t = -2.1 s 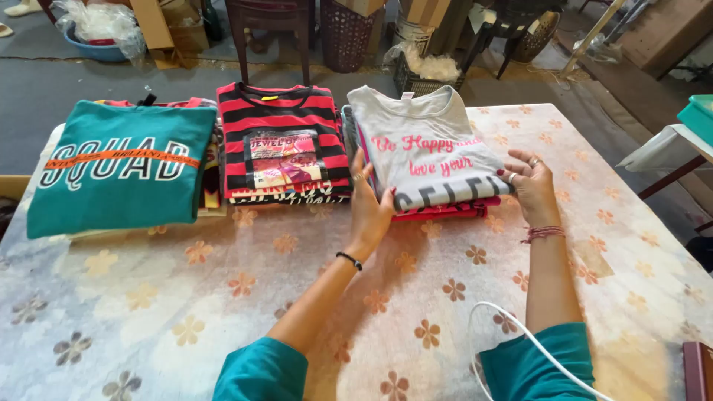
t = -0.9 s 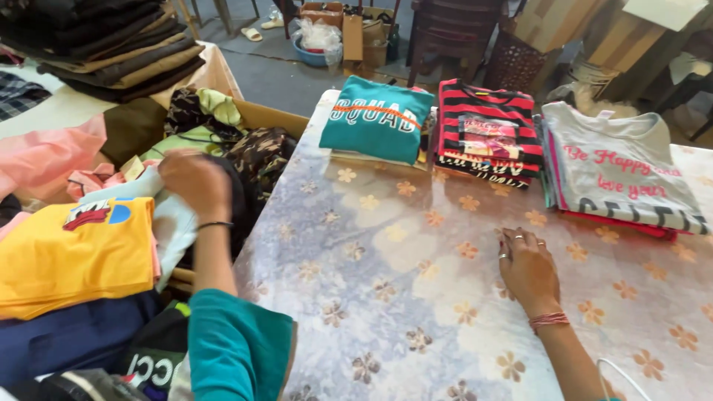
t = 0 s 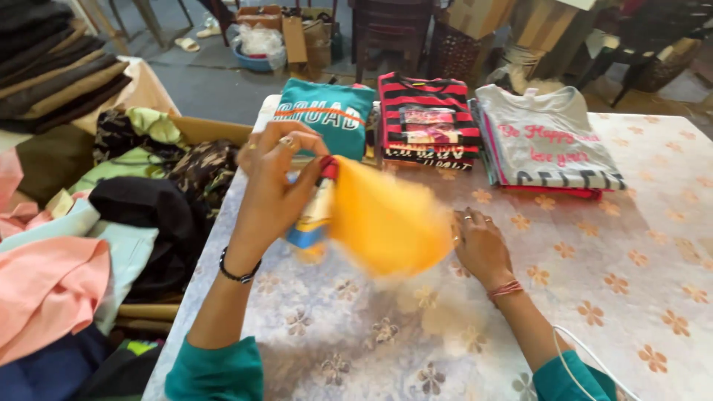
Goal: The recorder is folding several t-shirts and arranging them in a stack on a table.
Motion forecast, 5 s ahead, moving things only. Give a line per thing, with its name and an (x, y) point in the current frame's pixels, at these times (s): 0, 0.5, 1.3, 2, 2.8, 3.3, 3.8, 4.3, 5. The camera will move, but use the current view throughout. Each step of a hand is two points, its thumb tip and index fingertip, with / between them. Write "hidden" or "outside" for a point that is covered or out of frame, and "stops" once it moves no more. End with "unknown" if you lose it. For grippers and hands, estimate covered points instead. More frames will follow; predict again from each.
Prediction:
yellow t-shirt with cartoon print: (373, 217) (428, 258) (432, 290) (260, 284) (420, 204) (400, 248) (398, 297) (414, 238) (401, 250)
left hand: (324, 163)/(321, 155) (399, 194)/(405, 186) (450, 232)/(450, 215) (238, 242)/(231, 216) (261, 195)/(265, 182) (373, 287)/(379, 269) (331, 214)/(322, 186) (324, 156)/(323, 147) (326, 246)/(310, 217)
right hand: (456, 228)/(459, 213) (423, 227)/(415, 200) (479, 246)/(484, 229) (400, 302)/(395, 284) (550, 234)/(555, 225) (542, 303)/(536, 280) (477, 242)/(484, 215) (525, 180)/(533, 175) (464, 285)/(466, 245)

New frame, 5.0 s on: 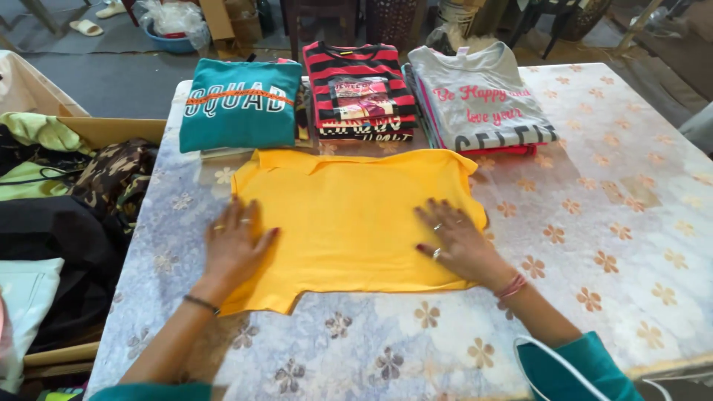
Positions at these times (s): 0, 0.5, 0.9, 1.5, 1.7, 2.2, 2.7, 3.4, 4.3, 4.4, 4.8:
yellow t-shirt with cartoon print: (351, 225) (356, 222) (358, 233) (360, 252) (357, 243) stops
left hand: (275, 231)/(253, 203) (255, 265)/(238, 268) (246, 301)/(219, 280) (365, 248)/(362, 219) (351, 229)/(348, 194) (336, 222)/(327, 190) (334, 223)/(325, 191) (335, 223)/(325, 192) (335, 224)/(326, 192) (335, 223)/(325, 191) (505, 334)/(504, 281)
right hand: (419, 250)/(416, 209) (467, 233)/(476, 234) (502, 256)/(502, 234) (370, 254)/(369, 217) (402, 213)/(417, 179) (453, 184)/(466, 183) (466, 171)/(462, 164) (474, 213)/(484, 203) (514, 265)/(522, 265) (518, 267)/(522, 265) (470, 181)/(479, 189)

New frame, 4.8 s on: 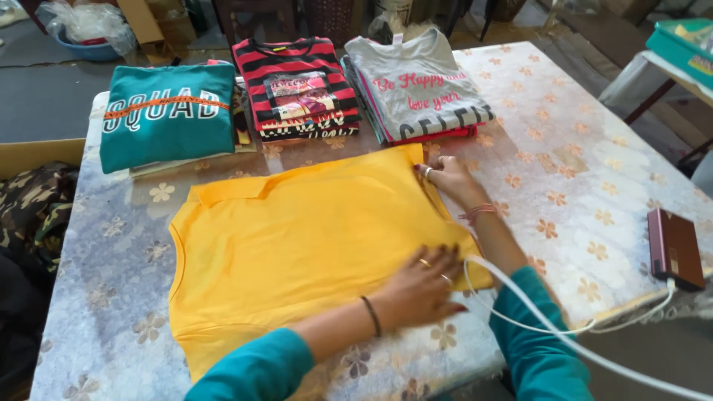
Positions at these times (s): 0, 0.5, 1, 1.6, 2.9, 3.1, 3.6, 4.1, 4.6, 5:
yellow t-shirt with cartoon print: (317, 245) (314, 242) (313, 242) (322, 243) (334, 240) (338, 235) (333, 238) (328, 251) (326, 254) (331, 247)
left hand: (464, 310)/(459, 259) (479, 308)/(478, 265) (479, 308)/(476, 269) (479, 311)/(484, 281) (231, 184)/(211, 169) (251, 172)/(258, 151) (245, 164)/(241, 157) (224, 228)/(231, 217) (235, 229)/(233, 214) (260, 233)/(225, 197)
right hand: (420, 168)/(430, 174) (420, 163)/(428, 161) (430, 153)/(435, 150) (341, 221)/(340, 179) (415, 163)/(412, 149) (422, 157)/(412, 142) (424, 152)/(421, 150) (437, 178)/(429, 173) (428, 172)/(419, 157) (388, 186)/(403, 155)

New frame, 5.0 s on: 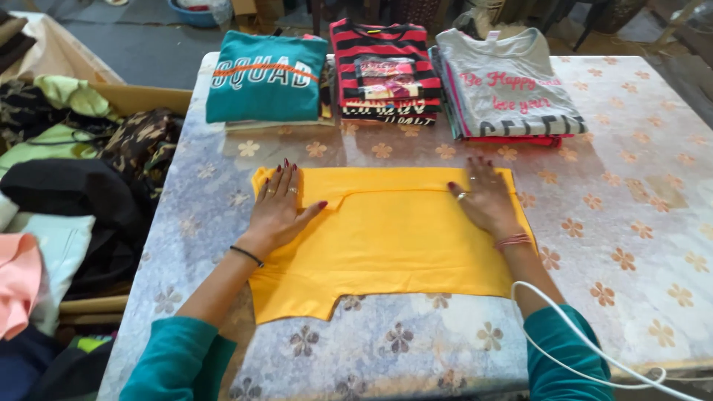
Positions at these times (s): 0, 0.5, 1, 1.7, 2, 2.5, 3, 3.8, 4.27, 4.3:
left hand: (322, 208)/(296, 169) (261, 180)/(259, 156) (264, 176)/(270, 175) (296, 206)/(292, 203) (287, 194)/(284, 187) (252, 176)/(252, 168) (306, 184)/(297, 168) (344, 211)/(332, 175) (321, 199)/(290, 165) (315, 196)/(281, 164)
right hand: (451, 186)/(472, 157) (456, 188)/(475, 159) (456, 189)/(475, 160) (456, 189)/(476, 160) (457, 189)/(476, 160) (458, 189)/(477, 160) (458, 188)/(477, 160) (449, 190)/(472, 151) (445, 192)/(471, 158) (458, 188)/(487, 154)

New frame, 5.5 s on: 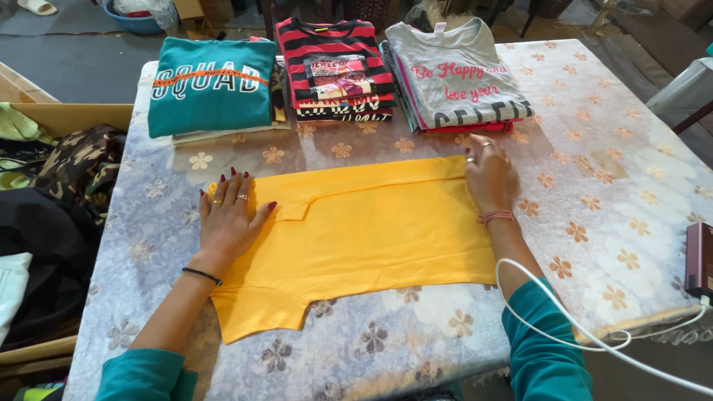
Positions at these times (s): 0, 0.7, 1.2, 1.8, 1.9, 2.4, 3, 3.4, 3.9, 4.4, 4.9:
yellow t-shirt with cartoon print: (351, 234) (351, 231) (356, 231) (356, 228) (358, 228) (347, 217) (345, 215) (344, 216) (355, 214) (346, 213) (347, 217)
left hand: (269, 207)/(246, 177) (327, 287)/(319, 232) (291, 301)/(290, 279) (259, 252)/(257, 252) (268, 267)/(263, 248) (244, 239)/(240, 225) (242, 238)/(236, 222) (241, 241)/(223, 219) (267, 244)/(253, 209) (306, 282)/(290, 234) (479, 249)/(472, 229)
right hand: (473, 153)/(475, 137) (448, 176)/(472, 149) (449, 177)/(472, 150) (413, 184)/(425, 156) (376, 223)/(377, 202) (425, 250)/(418, 242) (482, 219)/(479, 220) (484, 204)/(486, 203) (386, 234)/(384, 192) (452, 170)/(464, 154) (457, 164)/(470, 159)

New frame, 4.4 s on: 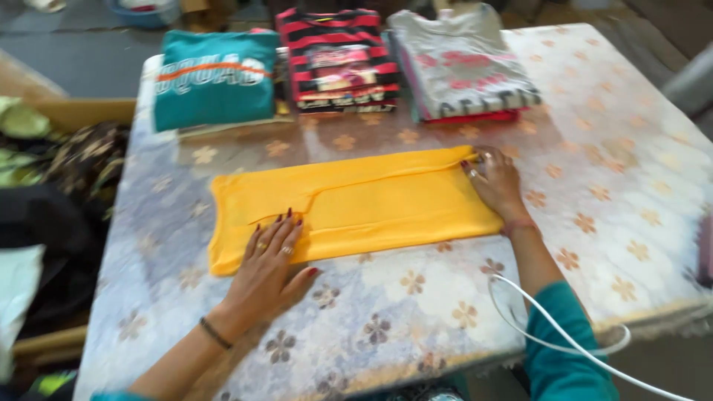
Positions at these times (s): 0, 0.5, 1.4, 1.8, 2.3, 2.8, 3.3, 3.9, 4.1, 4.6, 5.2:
yellow t-shirt with cartoon print: (356, 206) (358, 210) (300, 212) (279, 218) (275, 213) (276, 211) (272, 214) (279, 213) (279, 211) (285, 214) (343, 163)
left hand: (316, 274)/(300, 225) (491, 245)/(484, 225) (301, 213)/(304, 209) (232, 235)/(218, 230) (227, 244)/(210, 228) (226, 244)/(213, 247) (222, 239)/(214, 246) (225, 246)/(208, 235) (221, 247)/(209, 233) (240, 260)/(201, 239) (248, 195)/(246, 162)
right hand: (465, 164)/(478, 149) (470, 158)/(484, 154) (321, 109)/(321, 109) (231, 169)/(242, 162) (235, 161)/(234, 162) (228, 175)/(218, 169) (230, 190)/(217, 186) (217, 181)/(217, 164) (219, 171)/(223, 164) (228, 193)/(235, 181) (421, 134)/(418, 119)

